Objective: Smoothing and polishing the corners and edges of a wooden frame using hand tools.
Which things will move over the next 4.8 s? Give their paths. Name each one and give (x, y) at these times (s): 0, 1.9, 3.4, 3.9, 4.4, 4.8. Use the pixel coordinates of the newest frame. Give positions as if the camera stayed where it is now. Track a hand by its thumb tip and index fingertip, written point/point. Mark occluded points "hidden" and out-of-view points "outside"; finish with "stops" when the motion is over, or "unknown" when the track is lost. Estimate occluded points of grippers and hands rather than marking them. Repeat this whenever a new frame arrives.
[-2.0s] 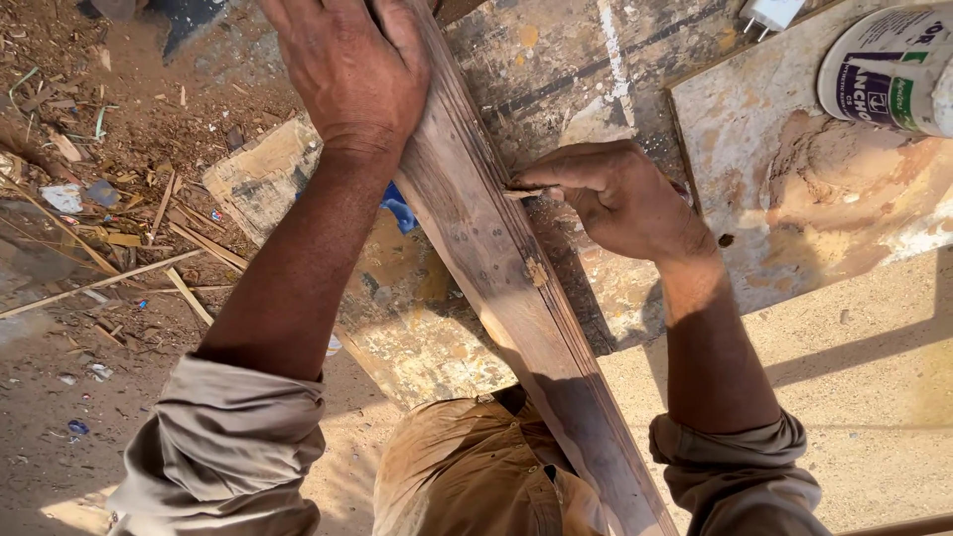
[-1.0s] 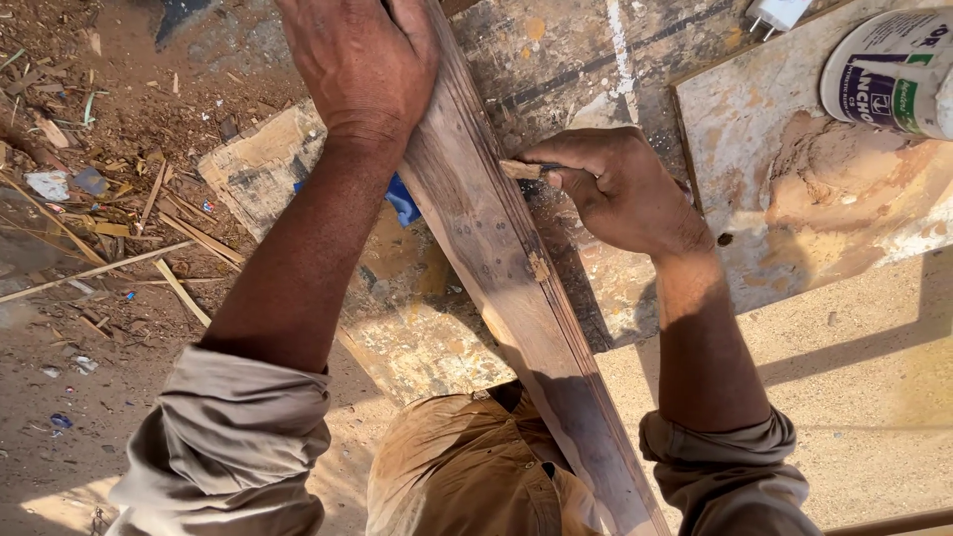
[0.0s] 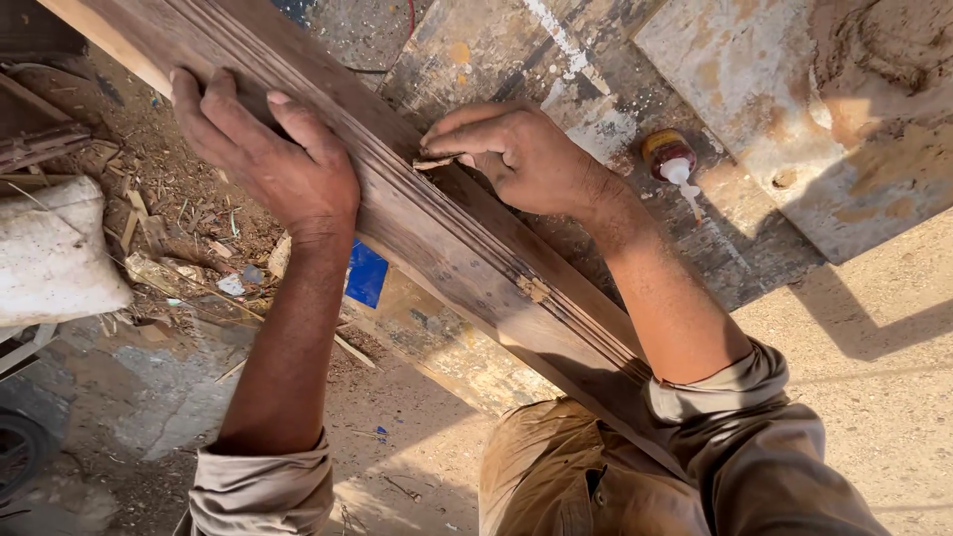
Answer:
blue plastic putty scraper: (439, 161) (587, 306) (517, 279) (488, 228) (506, 217) (520, 236)
right hand: (477, 157)/(427, 148) (592, 335)/(598, 311) (512, 295)/(539, 268) (451, 232)/(507, 229) (454, 240)/(513, 223) (483, 247)/(526, 241)

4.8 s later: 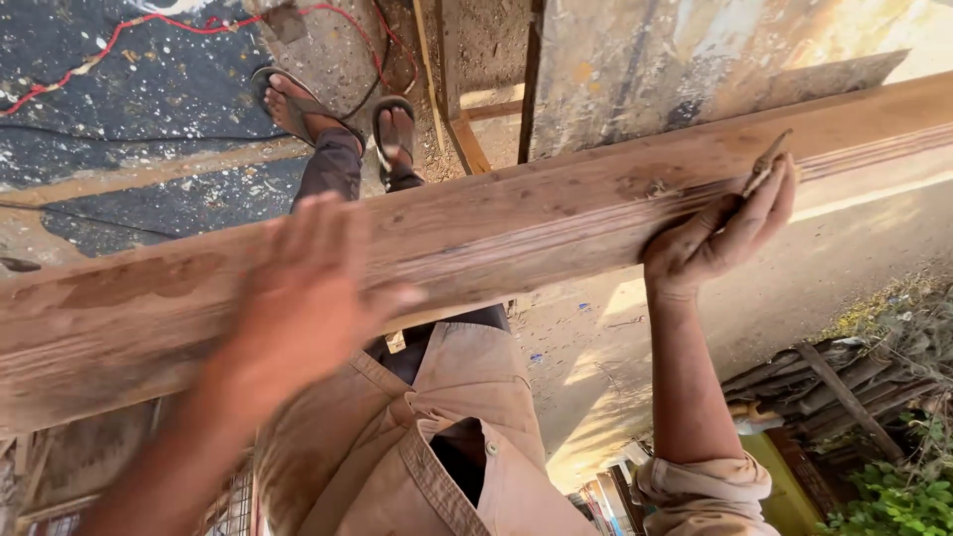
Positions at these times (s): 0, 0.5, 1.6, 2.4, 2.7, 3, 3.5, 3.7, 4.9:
blue plastic putty scraper: (764, 165) (762, 172) (510, 214) (589, 184) (505, 187) (514, 185) (593, 147) (568, 177) (570, 168)
left hand: (398, 296)/(342, 212) (436, 298)/(368, 214) (424, 294)/(348, 226) (415, 273)/(346, 215) (356, 240)/(321, 210) (341, 237)/(316, 209) (339, 236)/(318, 209) (340, 233)/(318, 209) (347, 227)/(331, 214)
right hand: (735, 198)/(778, 165) (745, 197)/(789, 168) (543, 188)/(502, 212) (598, 171)/(566, 194) (528, 178)/(502, 180) (539, 161)/(502, 186) (604, 158)/(576, 167) (604, 172)/(565, 177) (606, 141)/(569, 172)

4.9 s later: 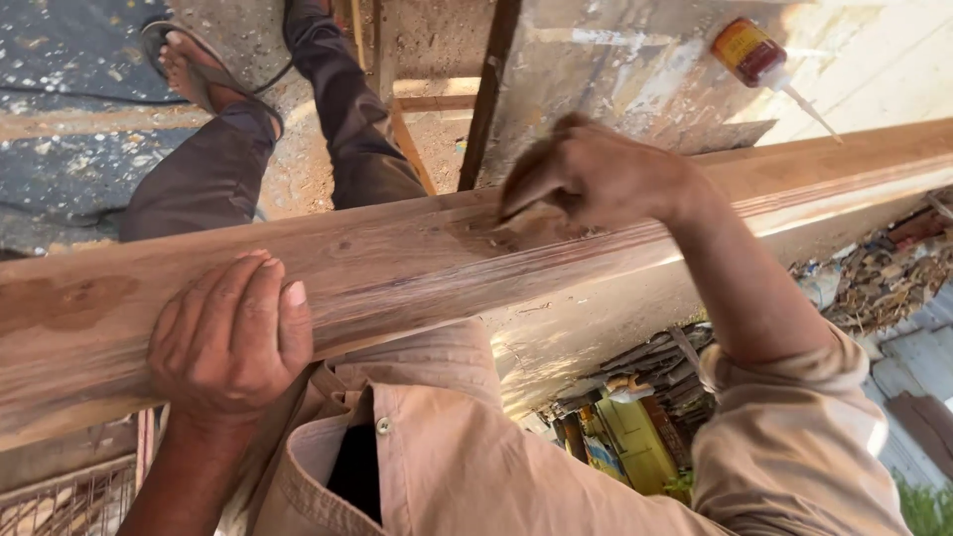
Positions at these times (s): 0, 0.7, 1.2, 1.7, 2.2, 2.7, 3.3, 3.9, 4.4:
blue plastic putty scraper: (514, 217) (573, 227) (397, 221) (304, 250) (243, 285) (391, 242) (394, 232) (423, 240) (437, 243)
left hand: (291, 278)/(272, 263) (291, 279)/(275, 261) (72, 331)/(47, 309) (33, 344)/outside (34, 341)/(4, 318) (29, 339)/(5, 318) (46, 343)/(27, 320) (52, 348)/(35, 324) (2, 354)/outside
right hand: (548, 197)/(513, 222) (594, 216)/(555, 224) (425, 222)/(369, 211) (393, 245)/(304, 252) (301, 240)/(231, 273) (432, 194)/(376, 250) (443, 222)/(412, 229) (447, 196)/(420, 244) (474, 220)/(424, 251)

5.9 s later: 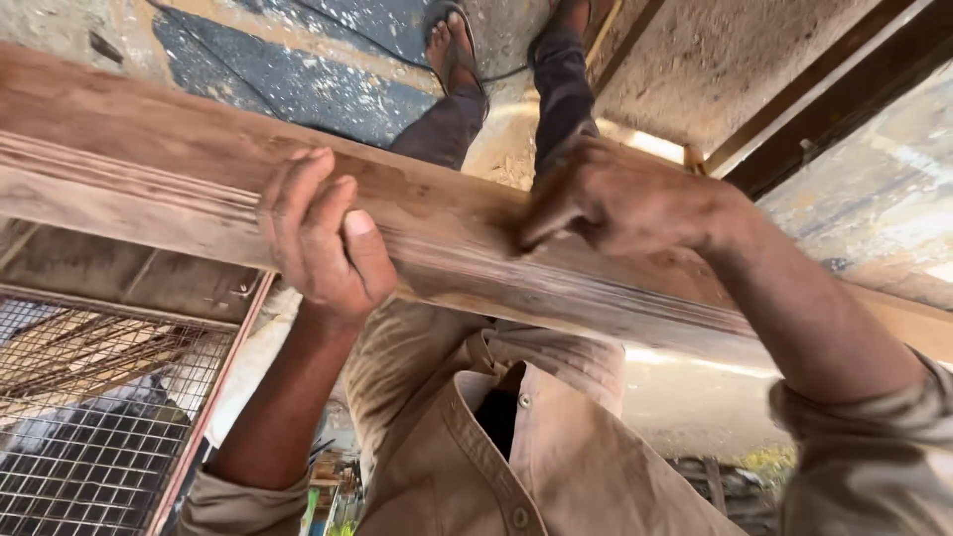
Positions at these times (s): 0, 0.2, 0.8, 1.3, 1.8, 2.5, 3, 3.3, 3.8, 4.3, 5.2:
blue plastic putty scraper: (533, 247) (594, 272) (632, 205) (674, 284) (629, 372) (566, 449) (579, 440) (542, 415) (384, 215) (241, 139) (221, 134)
left hand: (353, 215)/(344, 182) (365, 226)/(352, 191) (425, 239)/(390, 214) (161, 214)/(71, 157) (330, 264)/(291, 219) (210, 239)/(174, 187) (222, 225)/(162, 186) (223, 232)/(28, 184) (186, 228)/(72, 162) (171, 197)/(75, 153) (187, 203)/(91, 160)
right hand: (566, 227)/(520, 253) (629, 248)/(567, 269) (638, 227)/(613, 196) (660, 291)/(654, 265) (609, 377)/(608, 352) (546, 452)/(556, 427) (566, 446)/(574, 426) (525, 415)/(526, 392) (376, 228)/(364, 198) (276, 156)/(222, 127) (244, 125)/(179, 134)

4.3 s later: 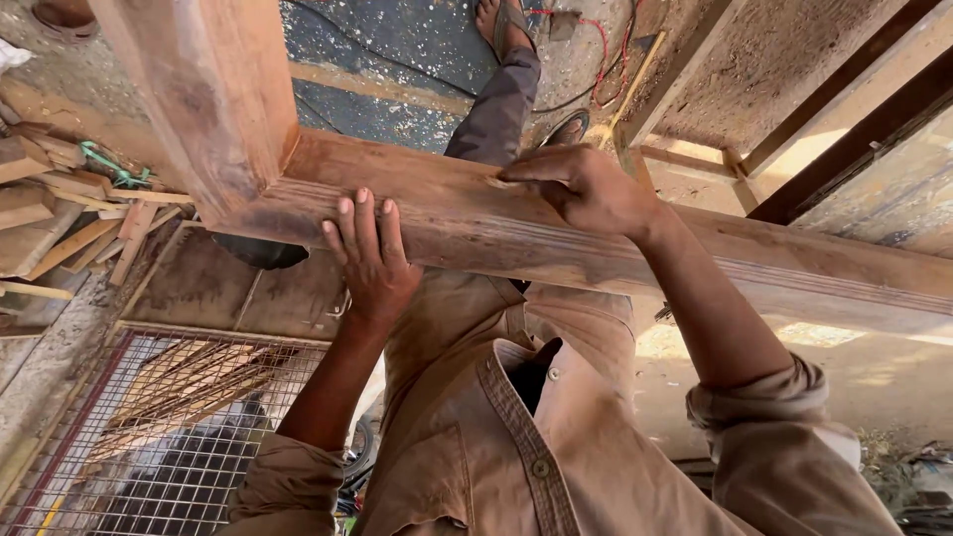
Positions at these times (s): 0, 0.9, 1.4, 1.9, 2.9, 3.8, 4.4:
blue plastic putty scraper: (514, 183) (475, 180) (526, 179) (470, 174) (554, 180) (561, 25) outside
right hand: (534, 192)/(505, 176) (486, 173)/(453, 183) (566, 163)/(525, 177) (529, 198)/(469, 180) (589, 179)/(542, 198) (559, 51)/(533, 9) outside

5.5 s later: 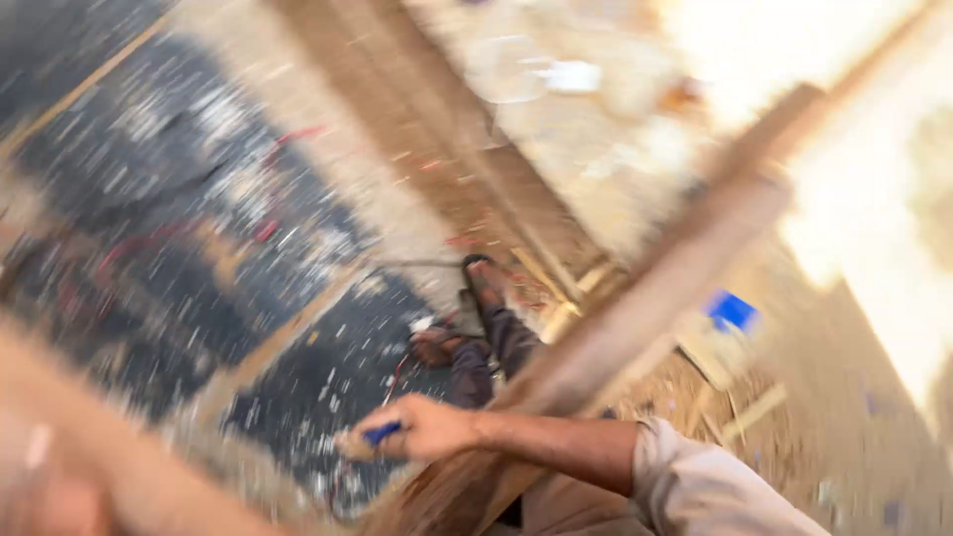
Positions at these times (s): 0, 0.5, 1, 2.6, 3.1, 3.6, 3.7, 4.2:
blue plastic putty scraper: (371, 436) (492, 495) (764, 503) (806, 505) (879, 487) outside outside outside
right hand: (383, 443)/(353, 431) (508, 510)/(478, 495) (758, 521)/(748, 488) (809, 516)/(808, 491) (829, 480)/(828, 458) outside/(949, 461) outside outside

